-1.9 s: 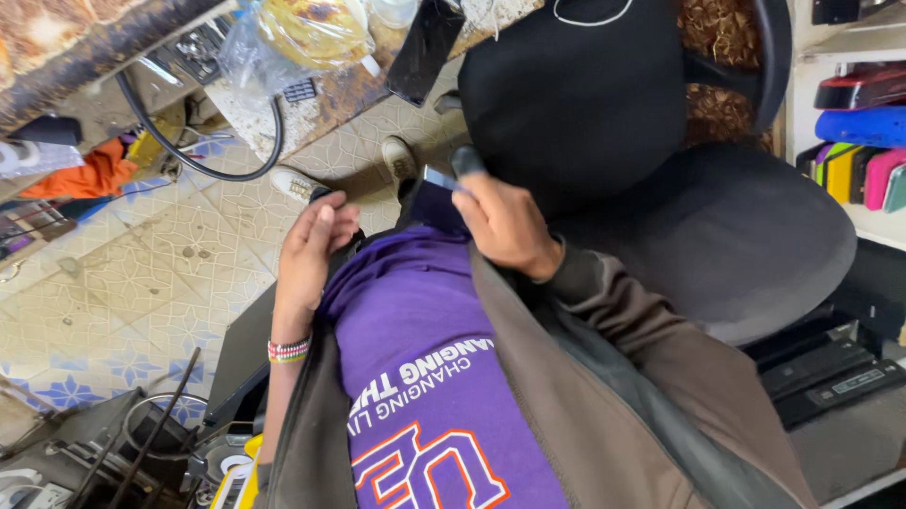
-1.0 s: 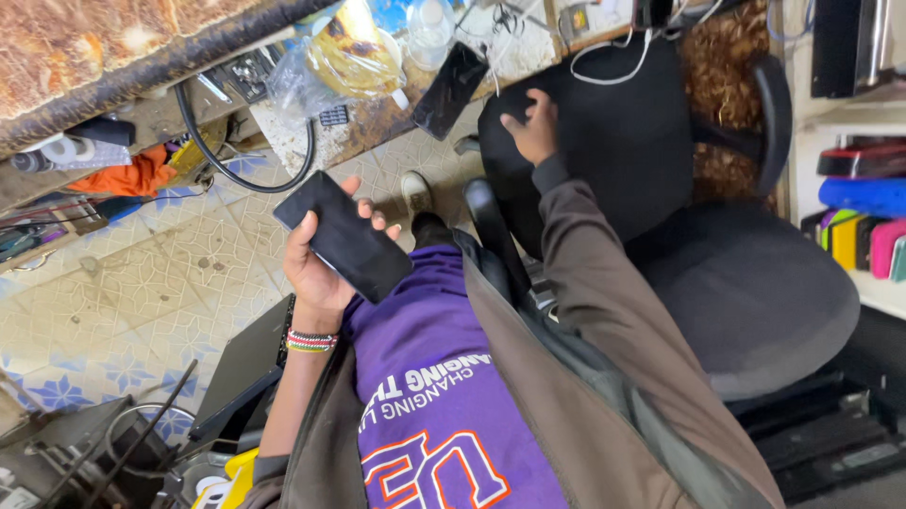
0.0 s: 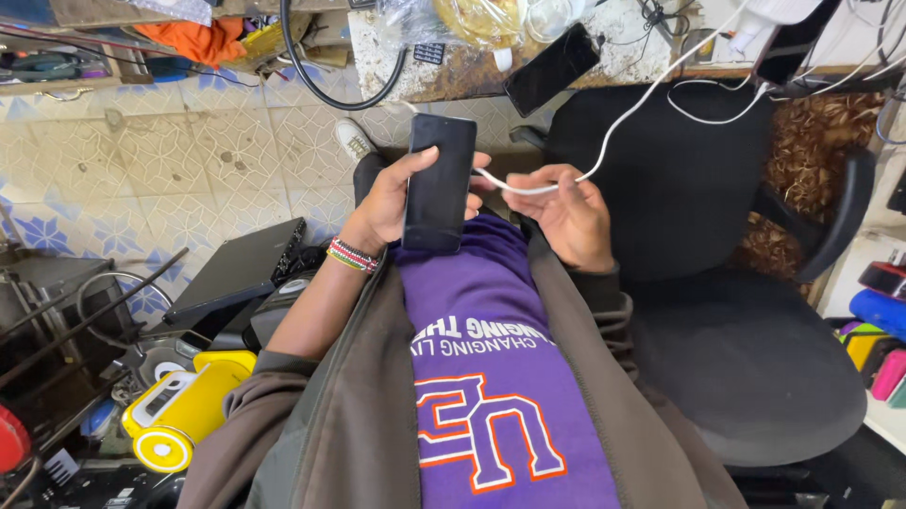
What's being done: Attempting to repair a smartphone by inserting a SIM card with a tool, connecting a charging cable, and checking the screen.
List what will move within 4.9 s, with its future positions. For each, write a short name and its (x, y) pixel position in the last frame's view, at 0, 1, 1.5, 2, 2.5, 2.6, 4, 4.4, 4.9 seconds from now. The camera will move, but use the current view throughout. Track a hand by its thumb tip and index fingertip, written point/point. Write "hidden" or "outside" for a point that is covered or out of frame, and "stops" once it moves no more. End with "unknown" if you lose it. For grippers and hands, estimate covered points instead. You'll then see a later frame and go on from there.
black smartphone with light blue edge: (439, 184) (357, 160) (350, 158) (364, 169) (366, 168) (383, 170) (363, 169) (395, 182) (406, 180)
white charging cable: (612, 130) (570, 128) (556, 125) (546, 114) (540, 115) (541, 118) stops
left hand: (433, 152)/(485, 157) (293, 131)/(404, 108) (265, 119)/(398, 99) (284, 127)/(413, 115) (288, 128)/(412, 113) (304, 126)/(424, 115) (310, 115)/(394, 123) (349, 128)/(428, 151) (366, 125)/(438, 151)
right hand: (567, 175)/(532, 175) (496, 192)/(476, 182) (480, 201)/(456, 177) (469, 196)/(448, 194) (448, 192)/(426, 208) (453, 180)/(402, 203) (450, 185)/(454, 202) (442, 164)/(388, 161) (450, 163)/(404, 158)

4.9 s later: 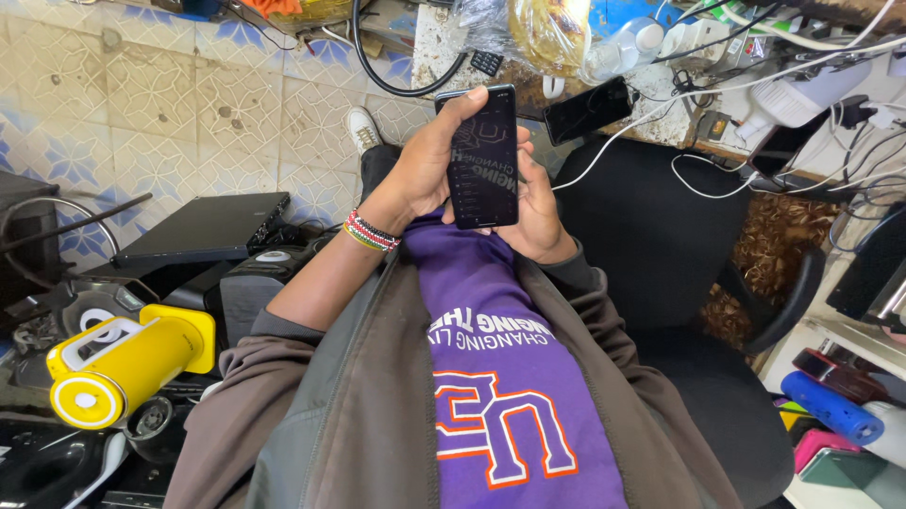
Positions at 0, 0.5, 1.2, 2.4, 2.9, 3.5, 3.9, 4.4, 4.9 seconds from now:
black smartphone with light blue edge: (483, 157) (484, 153) (453, 126) (454, 117) (459, 116) (461, 123) (466, 126) (489, 134) (523, 129)
white charging cable: (613, 140) (613, 136) (613, 133) (607, 133) (607, 130) (609, 133) (608, 134) (611, 134) (622, 124)
left hand: (482, 89)/(529, 135) (486, 83)/(527, 132) (431, 53)/(493, 94) (424, 44)/(482, 75) (426, 43)/(485, 78) (443, 48)/(500, 94) (450, 51)/(506, 99) (469, 70)/(514, 108) (486, 174)/(517, 116)
right hand: (522, 153)/(474, 139) (525, 146)/(476, 131) (504, 172)/(493, 177) (479, 197)/(472, 210) (488, 200)/(482, 205) (479, 205)/(473, 221) (480, 209)/(475, 199) (511, 179)/(485, 158) (529, 174)/(518, 137)

